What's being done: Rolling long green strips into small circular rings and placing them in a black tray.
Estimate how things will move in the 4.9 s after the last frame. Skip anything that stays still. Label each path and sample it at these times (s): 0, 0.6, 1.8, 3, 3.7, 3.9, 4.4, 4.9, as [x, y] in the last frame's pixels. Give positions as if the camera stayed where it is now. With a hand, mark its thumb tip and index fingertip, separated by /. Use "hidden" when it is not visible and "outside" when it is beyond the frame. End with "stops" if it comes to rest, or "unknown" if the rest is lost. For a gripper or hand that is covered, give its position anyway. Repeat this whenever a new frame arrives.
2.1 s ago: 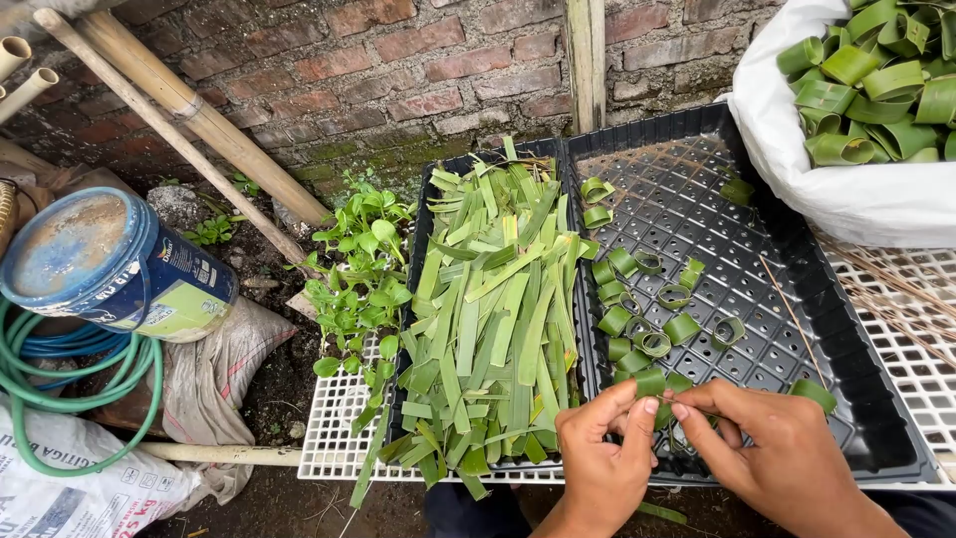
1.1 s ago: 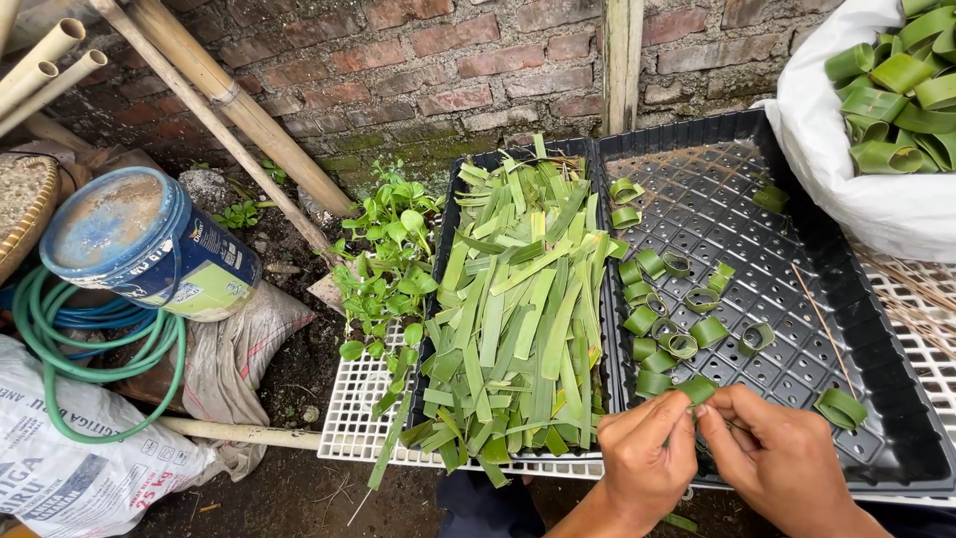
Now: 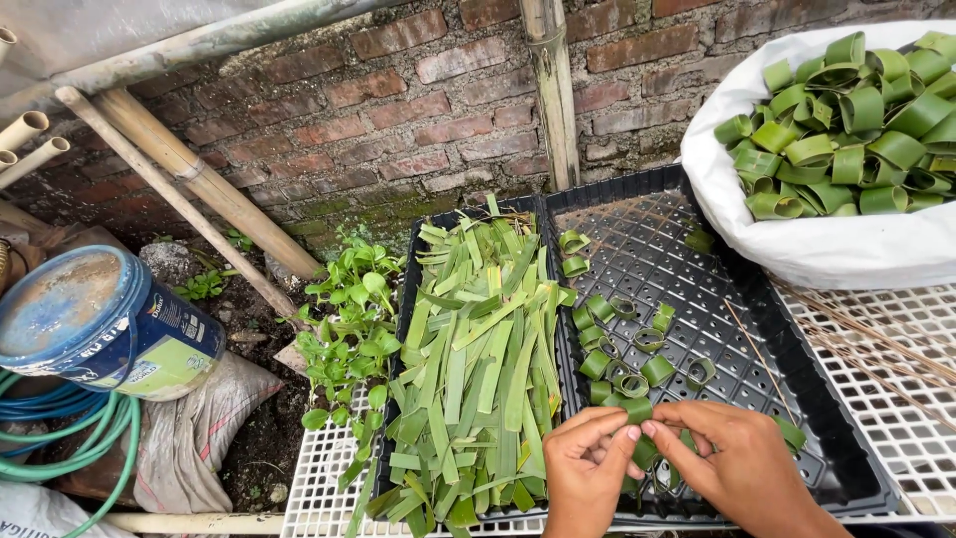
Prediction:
green leaf strip rolled into a ring: [636, 409] [639, 422] [643, 430] [642, 424] [639, 419] [640, 414] hidden hidden
left hand: [637, 429]/[636, 415] [632, 434]/[637, 435] [637, 441]/[647, 435] [642, 440]/[643, 435] [638, 436]/[642, 425] [640, 434]/[643, 431] [476, 376]/[477, 365] [440, 376]/[443, 376]
right hand: [653, 434]/[654, 419] [650, 443]/[652, 437] [661, 447]/[653, 440] [657, 443]/[658, 436] [664, 438]/[659, 430] [669, 434]/[659, 423] [671, 412]/[656, 423] [653, 432]/[640, 451]

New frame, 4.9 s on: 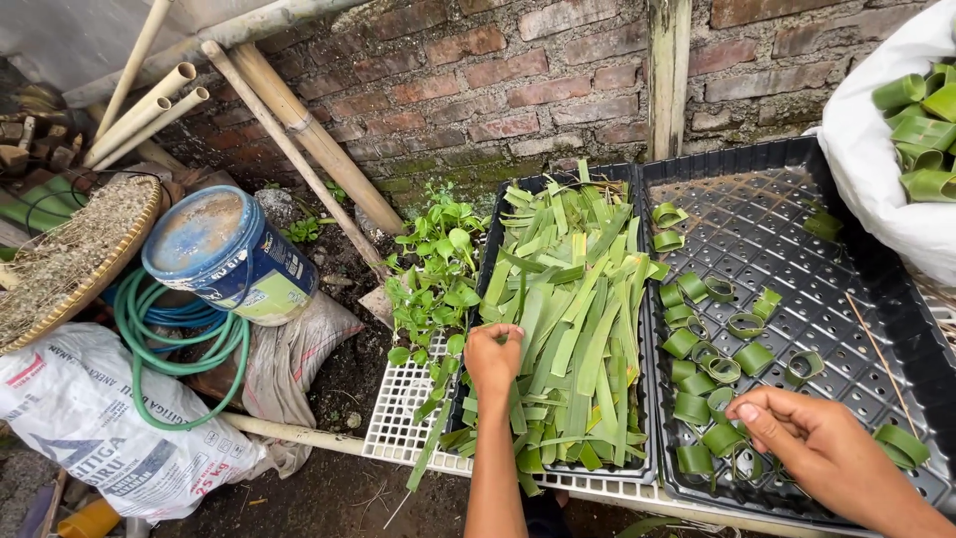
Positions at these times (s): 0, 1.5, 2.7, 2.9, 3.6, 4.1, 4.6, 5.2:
green leaf strip rolled into a ring: [500, 338] [700, 408] [678, 419] [686, 404] [700, 385] [699, 392] [700, 407] [708, 410]
thin brown pinning stick: hidden hidden hidden hidden hidden [764, 415] [762, 417] [782, 422]
left hand: [517, 331]/[520, 331] [693, 401]/[687, 394] [661, 378]/[660, 369] [648, 362]/[662, 376] [683, 392]/[685, 368] [684, 387]/[686, 377] [679, 392]/[699, 388] [686, 404]/[707, 401]
right hand: [742, 412]/[722, 430] [687, 430]/[685, 444] [708, 435]/[683, 424] [725, 433]/[695, 421] [711, 410]/[706, 421] [713, 406]/[713, 420] [707, 411]/[713, 434] [717, 419]/[706, 425]

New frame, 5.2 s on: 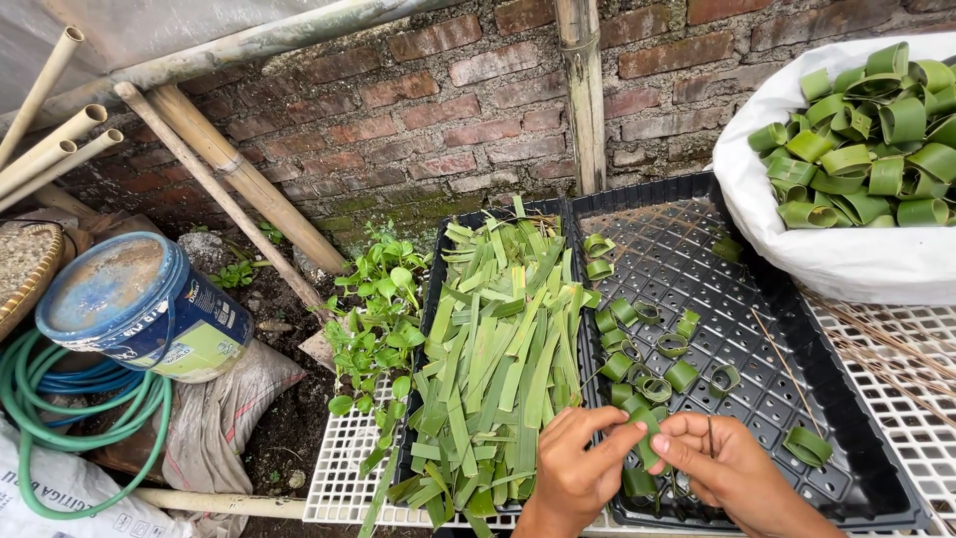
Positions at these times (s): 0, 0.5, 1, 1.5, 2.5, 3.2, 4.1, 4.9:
green leaf strip rolled into a ring: [645, 433] [649, 419] [647, 422] [646, 417] [647, 406] [645, 413] [636, 407] [645, 413]
thin brown pinning stick: [711, 436] [717, 429] [715, 430] [712, 428] [720, 421] [717, 420] [662, 429] hidden
left hand: [624, 430]/[642, 426] [642, 426]/[645, 431] [639, 423]/[645, 428] [634, 418]/[643, 422] [654, 429]/[647, 414] [654, 429]/[652, 411] [646, 420]/[650, 416] [633, 423]/[646, 416]
right hand: [655, 441]/[647, 447] [662, 433]/[657, 431] [655, 438]/[639, 425] [652, 431]/[647, 431] [663, 423]/[654, 422] [664, 428]/[655, 415] [673, 442]/[666, 430] [668, 441]/[661, 430]

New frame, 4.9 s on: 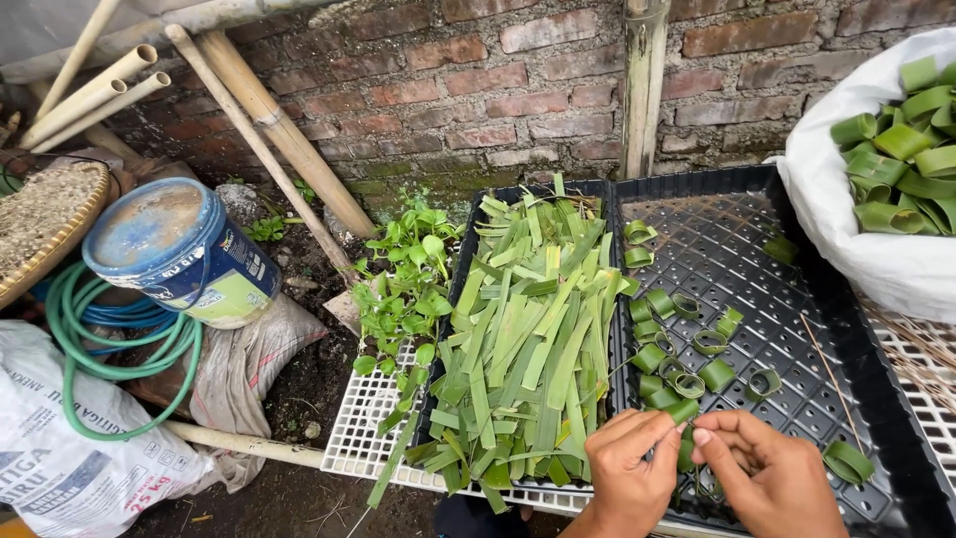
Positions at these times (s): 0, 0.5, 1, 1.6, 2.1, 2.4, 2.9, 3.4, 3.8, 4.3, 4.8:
green leaf strip rolled into a ring: [683, 411] [679, 410] [678, 409] [685, 404] [690, 414] [691, 429] [689, 426] [697, 420] [695, 423] [686, 409] hidden
left hand: [673, 419]/[688, 414] [671, 421]/[682, 407] [671, 418]/[686, 411] [683, 416]/[694, 406] [686, 427]/[684, 424] [685, 439]/[686, 443] [685, 433]/[682, 443] [683, 431]/[693, 432] [690, 437]/[692, 447] [684, 423]/[678, 441] [669, 408]/[664, 377]
right hand: [702, 442]/[694, 429] [698, 431]/[678, 433] [694, 435]/[677, 431] [710, 429]/[700, 423] [699, 437]/[705, 440] [698, 449]/[707, 460] [709, 451]/[704, 449] [711, 440]/[707, 442] [712, 445]/[709, 451] [706, 429]/[705, 424] [741, 396]/[731, 406]

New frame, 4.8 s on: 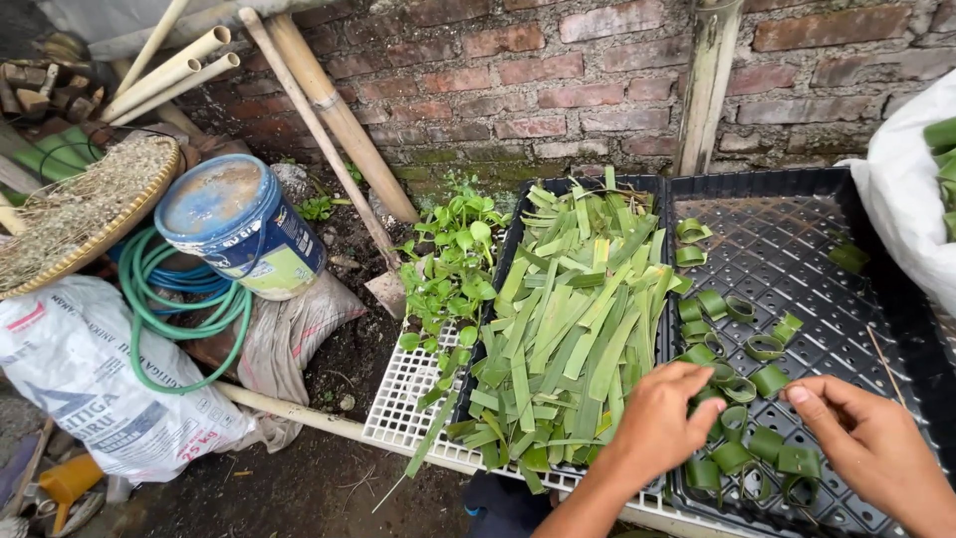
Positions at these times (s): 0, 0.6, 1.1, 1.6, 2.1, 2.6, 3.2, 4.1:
flat dark green leaf strip: hidden [568, 345] [588, 360] [595, 354] stops
green leaf strip rolled into a ring: hidden hidden hidden [556, 325] [728, 398] [693, 411] [722, 425] [737, 413]
left hand: [719, 401]/[715, 370] [558, 352]/[568, 346] [590, 349]/[577, 336] [560, 336]/[554, 327] [697, 400]/[699, 384] [687, 382]/[678, 376] [708, 400]/[722, 391] [713, 414]/[722, 418]
right hand: [795, 396]/[783, 407] [772, 415]/[759, 425] [772, 421]/[760, 429] [756, 430]/[759, 441] [735, 432]/[735, 433] [740, 464]/[700, 429] [726, 439]/[731, 471] [751, 426]/[740, 444]

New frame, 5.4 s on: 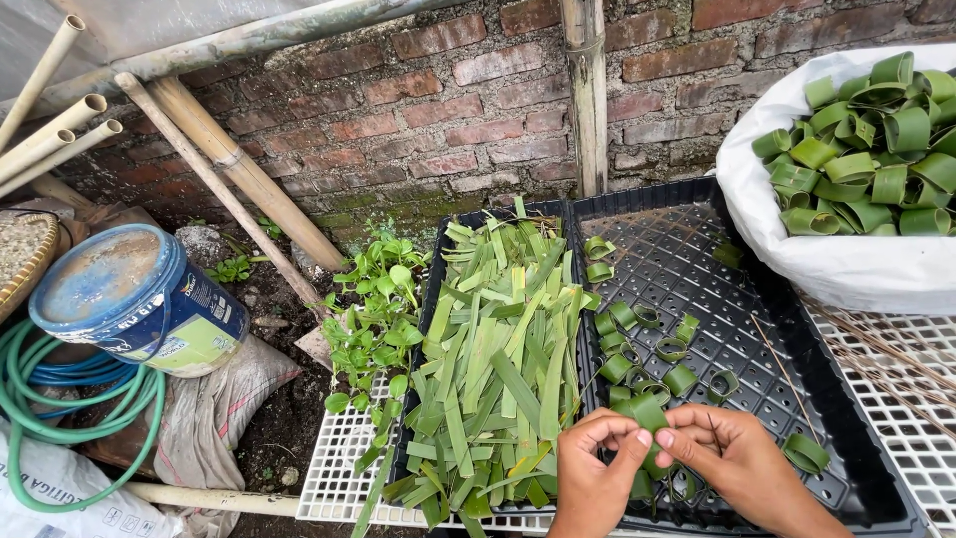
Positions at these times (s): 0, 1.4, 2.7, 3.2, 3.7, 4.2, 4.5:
thin brown pinning stick: [714, 433] [694, 436] hidden hidden hidden hidden hidden
left hand: [648, 431]/[649, 438] [654, 433]/[658, 425] [648, 429]/[659, 431] [644, 431]/[651, 418] [641, 429]/[655, 424] [647, 429]/[656, 410] [648, 430]/[659, 422]
right hand: [661, 440]/[646, 431] [663, 446]/[654, 440] [672, 449]/[664, 433] [669, 449]/[665, 437] [668, 435]/[670, 429] [670, 438]/[668, 419] [663, 440]/[665, 421]

